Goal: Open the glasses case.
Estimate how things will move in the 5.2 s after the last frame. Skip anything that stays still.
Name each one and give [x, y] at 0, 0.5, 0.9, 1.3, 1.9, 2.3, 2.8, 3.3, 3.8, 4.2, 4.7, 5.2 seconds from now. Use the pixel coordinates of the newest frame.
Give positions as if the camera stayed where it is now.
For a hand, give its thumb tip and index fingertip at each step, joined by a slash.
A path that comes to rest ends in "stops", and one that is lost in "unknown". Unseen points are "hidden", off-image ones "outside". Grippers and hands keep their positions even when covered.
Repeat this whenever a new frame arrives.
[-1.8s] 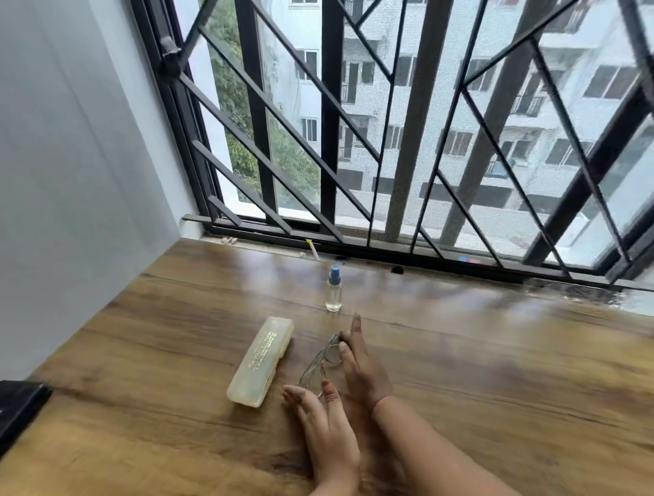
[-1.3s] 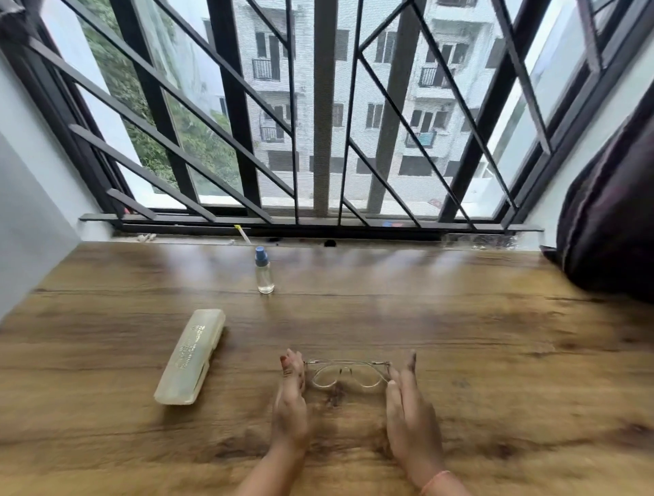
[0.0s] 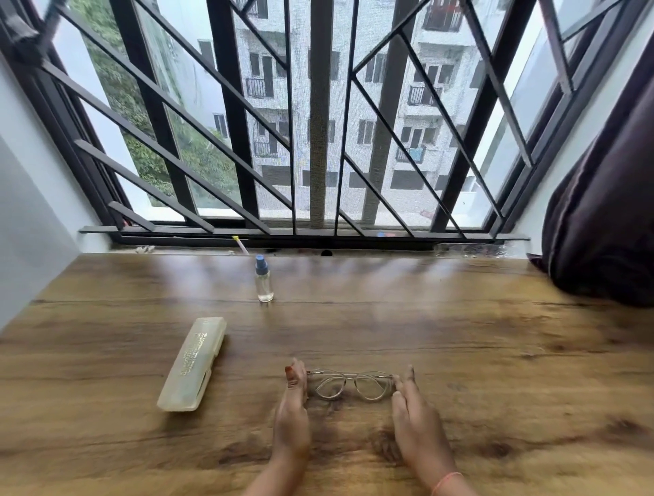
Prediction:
thin metal-framed glasses: [350, 384] [331, 380] stops
small clear spray bottle with blue top: [264, 280] [264, 280] [275, 278] [402, 313] [439, 341] stops
left hand: [290, 368]/[300, 357] [254, 279]/[264, 274] [263, 263]/[284, 263] [389, 294]/[408, 301] [416, 326]/[433, 332] [366, 311]/[370, 307] [217, 397]/[122, 385] [215, 402]/[132, 385] [216, 402]/[109, 402] [221, 402]/[119, 398] [222, 413]/[161, 398] [218, 407]/[176, 400]
right hand: [397, 393]/[405, 362] [288, 282]/[284, 275] [287, 281]/[274, 274] [414, 325]/[396, 310] [449, 354]/[436, 330] [453, 315]/[456, 292] [233, 342]/[212, 317] [217, 348]/[203, 339] [178, 329]/[163, 328] [173, 331]/[157, 331] [255, 344]/[239, 304] [381, 404]/[374, 352]

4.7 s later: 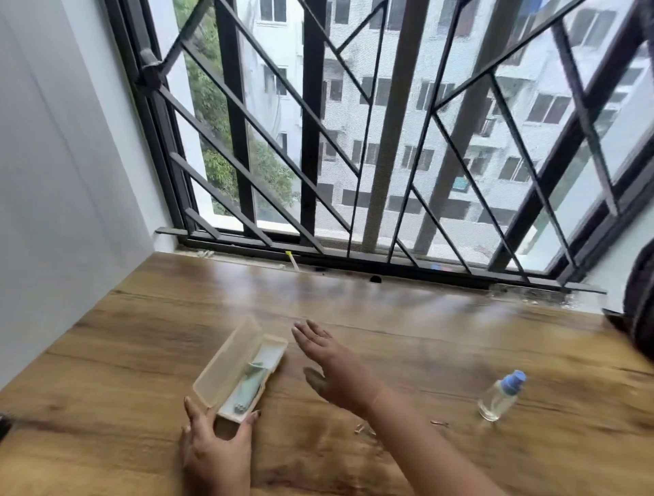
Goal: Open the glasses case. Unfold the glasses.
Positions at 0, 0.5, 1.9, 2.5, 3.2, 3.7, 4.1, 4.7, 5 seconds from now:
thin metal-framed glasses: [368, 430] [368, 430] [399, 423] [404, 430] [405, 397] [433, 361] [419, 392] [420, 401] [417, 407]
left hand: [271, 429]/[216, 403] [267, 423]/[229, 408] [366, 434]/[354, 394] [351, 422]/[361, 399] [394, 403]/[387, 388] [415, 376]/[426, 364] [375, 378]/[388, 369] [391, 383]/[398, 384] [384, 395]/[397, 399]
right hand: [313, 366]/[301, 323] [439, 454]/[440, 397] [419, 455]/[428, 402] [467, 452]/[441, 405] [440, 404]/[436, 390] [410, 415]/[410, 396] [472, 397]/[470, 375] [437, 404]/[435, 389] [444, 413]/[435, 398]

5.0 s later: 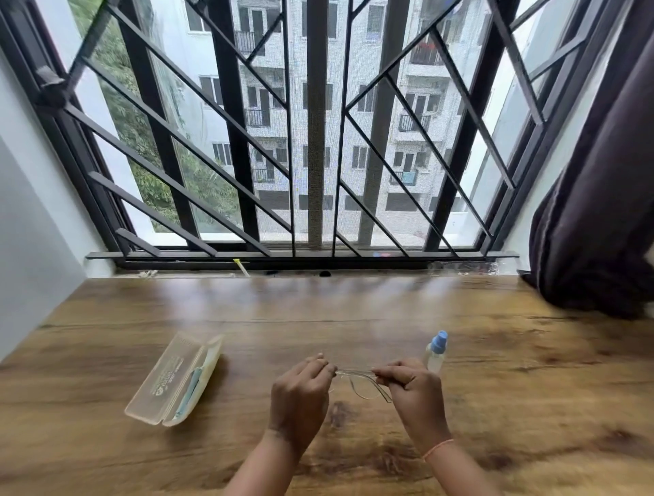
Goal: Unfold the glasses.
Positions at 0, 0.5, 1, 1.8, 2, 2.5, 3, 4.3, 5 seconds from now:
thin metal-framed glasses: [356, 379] [342, 372] [338, 374] [320, 369] [319, 367] [349, 362] [343, 366] [360, 349] [361, 354]
left hand: [325, 374]/[338, 376] [302, 357]/[304, 340] [298, 359]/[297, 340] [299, 358]/[300, 340] [300, 356]/[300, 337] [294, 347]/[295, 330] [289, 349]/[287, 331] [322, 362]/[313, 349] [358, 359]/[372, 354]
right hand: [384, 381]/[373, 369] [386, 379]/[374, 366] [368, 368]/[364, 352] [331, 387]/[331, 384] [338, 370]/[330, 369] [395, 333]/[397, 322] [400, 353]/[404, 327] [400, 354]/[407, 350] [392, 367]/[393, 348]

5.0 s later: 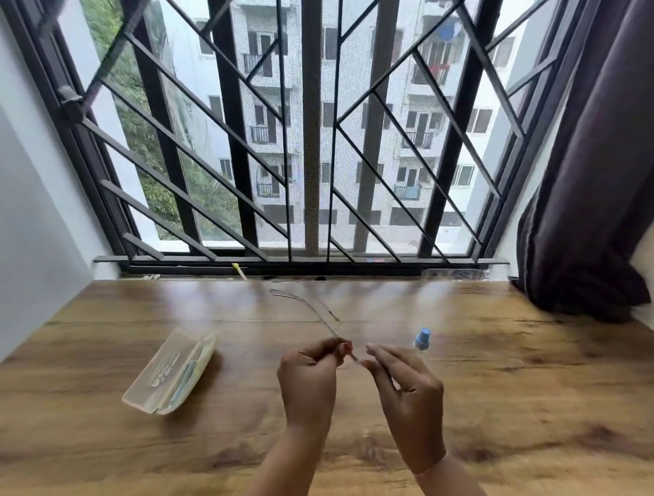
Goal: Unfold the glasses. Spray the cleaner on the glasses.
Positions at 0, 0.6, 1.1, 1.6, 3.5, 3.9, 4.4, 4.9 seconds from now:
thin metal-framed glasses: [337, 335] [335, 367] [331, 373] [334, 377] [330, 372] [330, 372] [330, 372] [337, 378]
left hand: [340, 348]/[350, 340] [292, 356]/[297, 351] [290, 363]/[292, 357] [291, 364]/[291, 359] [197, 401]/[104, 403] [187, 386]/[107, 387] [280, 388]/[284, 369] [296, 383]/[305, 365]
right hand: [371, 354]/[372, 336] [377, 366]/[371, 343] [369, 368]/[368, 349] [371, 369]/[368, 353] [234, 383]/[227, 358] [200, 380]/[195, 353] [383, 382]/[365, 355] [389, 395]/[373, 361]

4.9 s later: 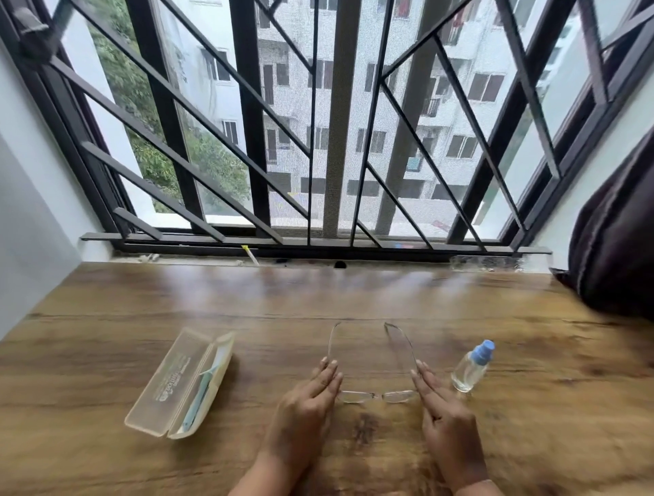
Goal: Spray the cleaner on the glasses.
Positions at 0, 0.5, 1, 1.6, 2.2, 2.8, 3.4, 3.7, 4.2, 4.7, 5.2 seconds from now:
thin metal-framed glasses: [377, 393] [376, 392] [382, 366] [381, 327] [417, 214] [402, 237] [397, 246] [390, 258] [389, 269] [391, 272] [401, 268]
small clear spray bottle with blue top: [472, 367] [472, 367] [472, 367] [472, 367] [472, 367] [472, 367] [472, 367] [472, 367] [476, 364] [525, 359] [541, 361]
left hand: [329, 397]/[340, 377] [328, 403]/[340, 378] [338, 364]/[341, 342] [332, 321]/[337, 303] [345, 196]/[339, 168] [341, 221]/[340, 198] [338, 232]/[339, 213] [334, 243]/[333, 223] [337, 254]/[334, 239] [336, 259]/[332, 243] [342, 256]/[340, 239]
right hand: [436, 412]/[418, 373] [435, 416]/[413, 373] [430, 376]/[425, 346] [430, 332]/[426, 311] [506, 211]/[499, 193] [469, 236]/[470, 219] [457, 249]/[459, 229] [510, 300]/[545, 273] [449, 371]/[496, 342] [529, 340]/[503, 316] [522, 347]/[525, 267]

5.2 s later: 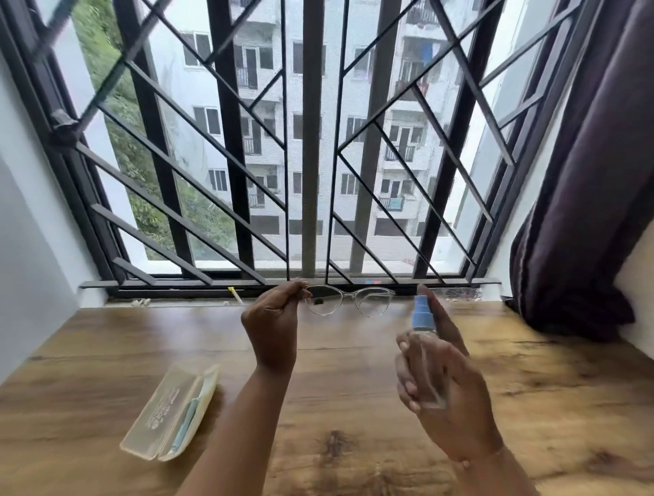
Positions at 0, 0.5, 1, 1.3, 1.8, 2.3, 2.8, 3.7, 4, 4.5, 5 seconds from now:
thin metal-framed glasses: [347, 297] [351, 289] [352, 281] [347, 281] [350, 288] [347, 290] [346, 291] [346, 295] [348, 297] [351, 303] [352, 323]
small clear spray bottle with blue top: [427, 353] [415, 353] hidden hidden hidden [456, 394] [443, 409] [445, 445] stops
left hand: [303, 290]/[301, 277] [311, 281]/[310, 271] [305, 276]/[304, 265] [300, 276]/[297, 260] [306, 282]/[301, 266] [303, 285]/[301, 272] [300, 286]/[299, 274] [299, 290]/[297, 277] [302, 293]/[299, 280] [305, 294]/[300, 279] [298, 339]/[304, 305]
right hand: [415, 345]/[423, 290] [376, 310]/[387, 260] [408, 298]/[449, 260] [431, 332]/[480, 263] [433, 325]/[457, 274] [415, 373]/[439, 358] [404, 399]/[428, 384] [407, 383]/[450, 365] [421, 310]/[429, 282] [416, 308]/[389, 286] [414, 325]/[388, 306]

